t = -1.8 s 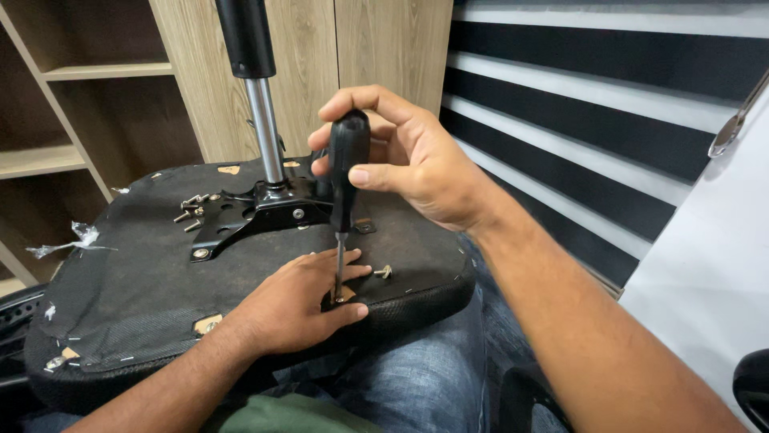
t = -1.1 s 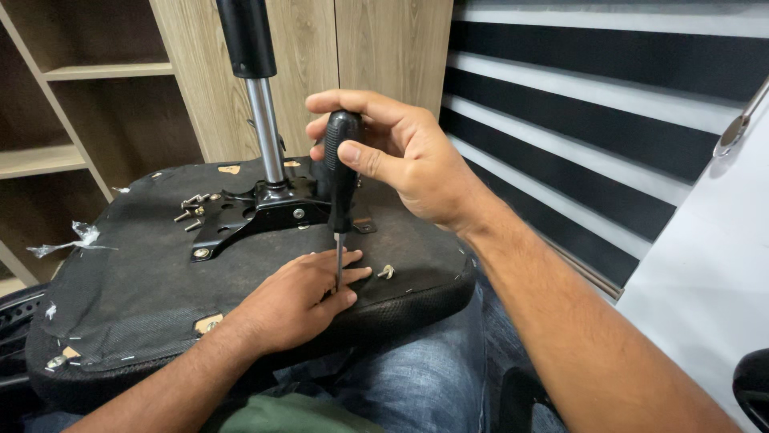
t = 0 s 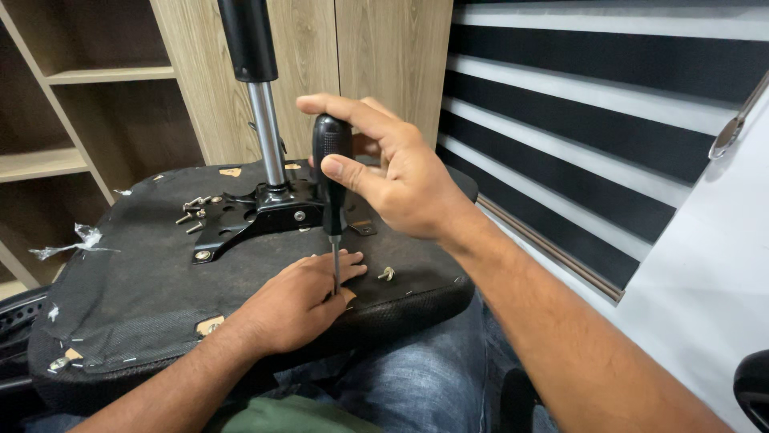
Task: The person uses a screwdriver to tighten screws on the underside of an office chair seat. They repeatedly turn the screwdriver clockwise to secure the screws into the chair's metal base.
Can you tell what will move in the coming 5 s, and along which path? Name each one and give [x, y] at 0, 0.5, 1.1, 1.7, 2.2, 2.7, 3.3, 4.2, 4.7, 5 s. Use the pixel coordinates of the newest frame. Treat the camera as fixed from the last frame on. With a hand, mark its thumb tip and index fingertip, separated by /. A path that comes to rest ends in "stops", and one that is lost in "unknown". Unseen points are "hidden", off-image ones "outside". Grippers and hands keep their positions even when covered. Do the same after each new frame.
left hand: [346, 300]/[357, 266] [342, 309]/[360, 278] [337, 320]/[359, 289] [344, 305]/[360, 281] [351, 299]/[354, 262] [350, 297]/[348, 256] stops
right hand: [318, 169]/[302, 106] [317, 191]/[296, 133] [334, 190]/[305, 127] [319, 183]/[293, 114] [317, 178]/[297, 111] [318, 186]/[300, 118] [324, 185]/[309, 109] [325, 183]/[324, 120] [316, 171]/[322, 117] [325, 165]/[321, 108]

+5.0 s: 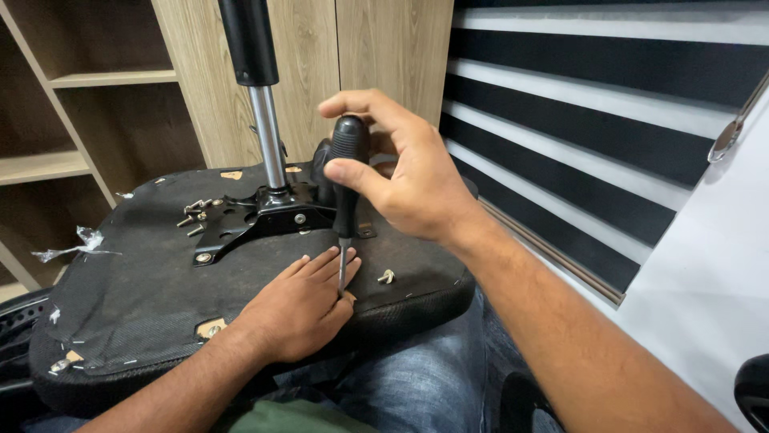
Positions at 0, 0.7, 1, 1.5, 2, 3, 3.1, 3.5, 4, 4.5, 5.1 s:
right hand: [328, 171]/[324, 114] [315, 175]/[319, 122] [324, 172]/[316, 106] [326, 180]/[321, 121] [330, 174]/[324, 124] [333, 179]/[314, 124] [334, 168]/[303, 113] [325, 178]/[311, 127] [333, 167]/[319, 113] [338, 169]/[319, 113] [340, 167]/[311, 109]

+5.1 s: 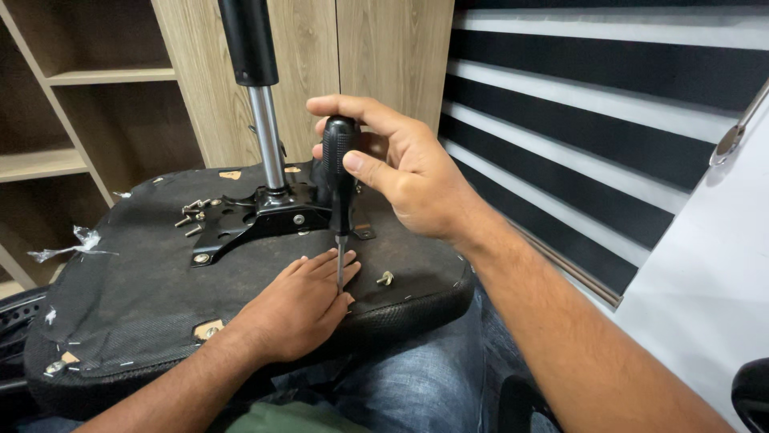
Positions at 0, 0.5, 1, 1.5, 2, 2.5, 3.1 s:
right hand: [341, 166]/[312, 108] [334, 158]/[323, 106] [346, 157]/[324, 108] [334, 171]/[321, 121] [325, 177]/[314, 125] [322, 192]/[320, 129] [319, 185]/[323, 131]

